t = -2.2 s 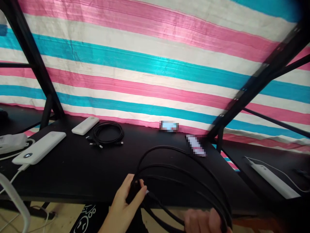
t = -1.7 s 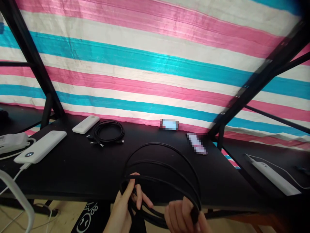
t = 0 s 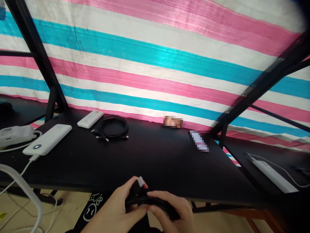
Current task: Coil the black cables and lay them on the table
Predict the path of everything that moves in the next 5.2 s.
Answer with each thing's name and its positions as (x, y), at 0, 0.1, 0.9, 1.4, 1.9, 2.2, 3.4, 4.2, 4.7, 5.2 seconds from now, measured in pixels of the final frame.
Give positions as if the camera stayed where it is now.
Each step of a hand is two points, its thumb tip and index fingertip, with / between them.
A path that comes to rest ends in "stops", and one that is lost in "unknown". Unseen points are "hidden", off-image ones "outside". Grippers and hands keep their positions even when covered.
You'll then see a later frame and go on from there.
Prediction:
black cable with silver plugs: (150, 203) (152, 202) (151, 207) (146, 194) (146, 161) (147, 152) (148, 148) stops
black cable with silver plugs: (112, 127) (112, 127) (112, 127) (112, 127) (112, 127) (112, 127) (112, 127) (104, 113) (130, 200) outside
left hand: (145, 203)/(148, 188) (146, 204)/(147, 193) (150, 212)/(144, 203) (138, 176)/(129, 187) (135, 153)/(127, 174) (136, 149)/(134, 148) (125, 159)/(131, 153) (100, 110)/(100, 110) unknown
right hand: (151, 206)/(152, 195) (152, 204)/(153, 195) (147, 208)/(156, 202) (168, 181)/(172, 202) (156, 163)/(154, 164) (155, 157)/(156, 154) (161, 153)/(158, 153) (160, 156)/(158, 156) (156, 207)/(151, 183) outside/(148, 213)

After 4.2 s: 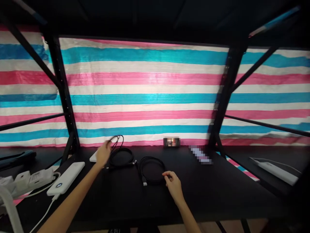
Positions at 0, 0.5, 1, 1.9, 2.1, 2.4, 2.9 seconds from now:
black cable with silver plugs: (113, 145) (145, 222) outside (108, 188) (113, 201) (127, 223) outside
right hand: (166, 176)/(164, 176) (168, 216)/(162, 202) (173, 232)/(161, 219) (219, 191)/(222, 192) (218, 192)/(218, 190) (205, 207)/(199, 201) outside

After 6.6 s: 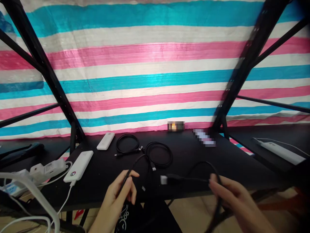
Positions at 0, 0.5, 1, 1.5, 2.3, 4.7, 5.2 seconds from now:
black cable with silver plugs: (170, 188) (149, 183) (137, 186) (147, 189) (153, 187) (137, 208) (142, 214)
left hand: (130, 175)/(137, 175) (141, 190)/(143, 196) (109, 183)/(112, 185) (131, 184)/(134, 205) (120, 175)/(125, 172) (107, 217)/(122, 232) outside/(122, 230)
right hand: (201, 179)/(204, 186) (165, 171)/(163, 185) (191, 169)/(186, 175) (170, 183)/(164, 181) (182, 174)/(195, 200) (139, 197)/(138, 188) (145, 216)/(146, 206)

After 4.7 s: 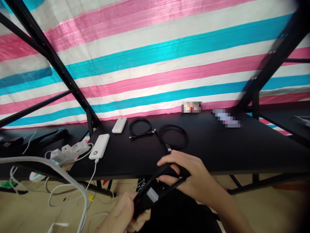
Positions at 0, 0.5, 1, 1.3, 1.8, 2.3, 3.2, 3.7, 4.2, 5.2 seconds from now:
black cable with silver plugs: (159, 184) (165, 190) (169, 180) (169, 178) (169, 182) (167, 181) hidden hidden (175, 178) (178, 156)
left hand: (132, 190)/(145, 201) (158, 215)/(147, 201) (155, 185)/(157, 179) (146, 180)/(144, 170) (142, 180)/(146, 171) (161, 190)/(155, 170) unknown
right hand: (161, 175)/(160, 167) (170, 193)/(170, 184) (173, 172)/(170, 170) (176, 166)/(173, 166) (174, 178)/(177, 179) (171, 174)/(172, 173) unknown

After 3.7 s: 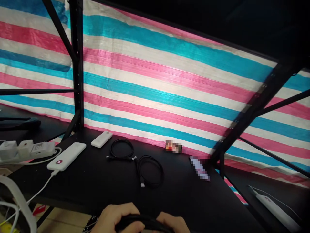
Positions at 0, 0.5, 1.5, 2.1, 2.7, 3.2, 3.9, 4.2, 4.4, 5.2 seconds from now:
black cable with silver plugs: hidden (139, 220) (149, 194) (151, 169) (154, 171) (153, 172) (152, 178) (151, 181) (151, 184) outside

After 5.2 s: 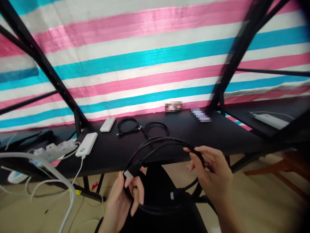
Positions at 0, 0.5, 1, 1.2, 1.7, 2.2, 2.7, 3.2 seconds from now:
black cable with silver plugs: (164, 173) (170, 179) (168, 174) (166, 173) (151, 172) (153, 172) (149, 174) (149, 178)
left hand: (124, 169)/(137, 180) (123, 167)/(139, 175) (125, 166)/(135, 175) (125, 171)/(139, 180) (110, 171)/(124, 179) (116, 169)/(125, 178) (142, 169)/(149, 184) (154, 174)/(147, 181)
right hand: (190, 153)/(193, 149) (208, 158)/(203, 145) (206, 154)/(205, 146) (203, 154)/(197, 146) (185, 147)/(181, 143) (188, 153)/(184, 153) (164, 164)/(157, 171) (161, 166)/(157, 161)

